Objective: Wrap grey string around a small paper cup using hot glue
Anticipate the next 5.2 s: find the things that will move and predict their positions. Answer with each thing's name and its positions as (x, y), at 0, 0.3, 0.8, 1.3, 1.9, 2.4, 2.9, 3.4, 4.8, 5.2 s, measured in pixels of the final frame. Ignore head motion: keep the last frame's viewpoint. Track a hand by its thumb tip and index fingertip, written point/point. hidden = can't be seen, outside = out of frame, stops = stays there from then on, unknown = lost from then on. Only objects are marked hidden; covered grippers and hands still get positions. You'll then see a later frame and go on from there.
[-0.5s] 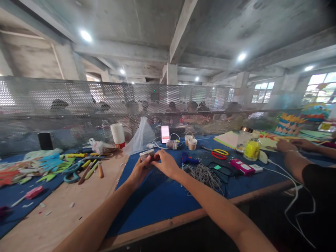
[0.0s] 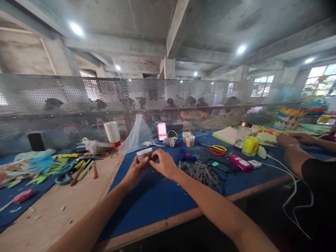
right hand: (151, 161)/(152, 160) (152, 159)/(152, 159) (155, 153)/(156, 155) (156, 151)/(158, 153) (157, 152)/(159, 154) (157, 152)/(158, 154) (157, 152)/(158, 154) (157, 152)/(158, 154) (155, 149)/(157, 153) (149, 158)/(155, 154)

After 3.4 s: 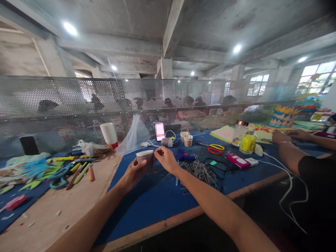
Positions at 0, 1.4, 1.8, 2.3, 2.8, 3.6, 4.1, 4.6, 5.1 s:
blue hot glue gun: (184, 156) (184, 156) (184, 156) (184, 156) (184, 156) (179, 154) (189, 133) (168, 130) (152, 136)
left hand: (147, 161)/(151, 154) (145, 160)/(151, 155) (145, 158)/(150, 152) (144, 157)/(144, 153) (143, 157)/(142, 155) (142, 157)/(145, 154) stops
right hand: (155, 153)/(155, 155) (152, 150)/(155, 154) (146, 159)/(152, 155) (146, 162)/(151, 155) (146, 164)/(145, 165) (184, 157)/(183, 154) (186, 137)/(186, 137) (159, 135)/(159, 135) (145, 143)/(145, 141)

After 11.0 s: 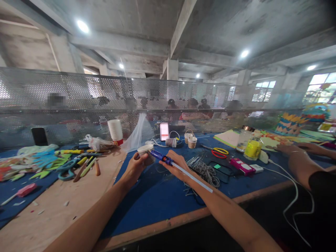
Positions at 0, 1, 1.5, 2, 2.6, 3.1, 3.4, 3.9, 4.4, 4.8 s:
blue hot glue gun: (162, 157) (164, 156) (164, 155) (165, 154) (166, 153) (170, 149) (179, 142) (189, 141) (177, 148) (170, 157)
right hand: (160, 162)/(166, 163) (162, 160)/(168, 163) (163, 159)/(168, 161) (163, 159)/(168, 160) (163, 157)/(166, 158) (164, 154)/(166, 158) (177, 146)/(179, 144) (188, 147)/(191, 141) (177, 156)/(179, 150) (171, 164)/(173, 156)

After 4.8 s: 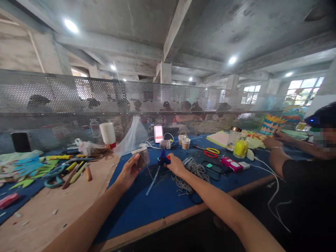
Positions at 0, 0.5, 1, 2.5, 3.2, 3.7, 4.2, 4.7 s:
blue hot glue gun: (164, 158) (172, 151) (173, 152) (178, 158) stops
left hand: (141, 155)/(144, 153) (141, 155)/(144, 153) (140, 155)/(144, 152) (146, 159)/(145, 154) stops
right hand: (165, 165)/(167, 158) (175, 156)/(176, 151) (175, 159)/(178, 154) (150, 160)/(151, 160) (153, 157)/(155, 158) (155, 153)/(157, 156) stops

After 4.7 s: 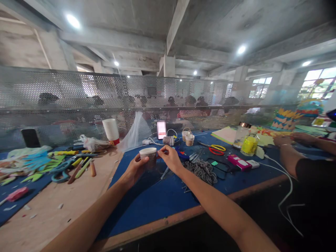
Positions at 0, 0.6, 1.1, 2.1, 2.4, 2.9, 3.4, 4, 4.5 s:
right hand: (157, 151)/(160, 154) (158, 152)/(160, 154) (157, 152)/(160, 154) (156, 152)/(160, 155) (156, 153)/(160, 155) (156, 153)/(160, 155) (156, 152)/(160, 154) (151, 158)/(157, 153) (151, 159)/(156, 154)

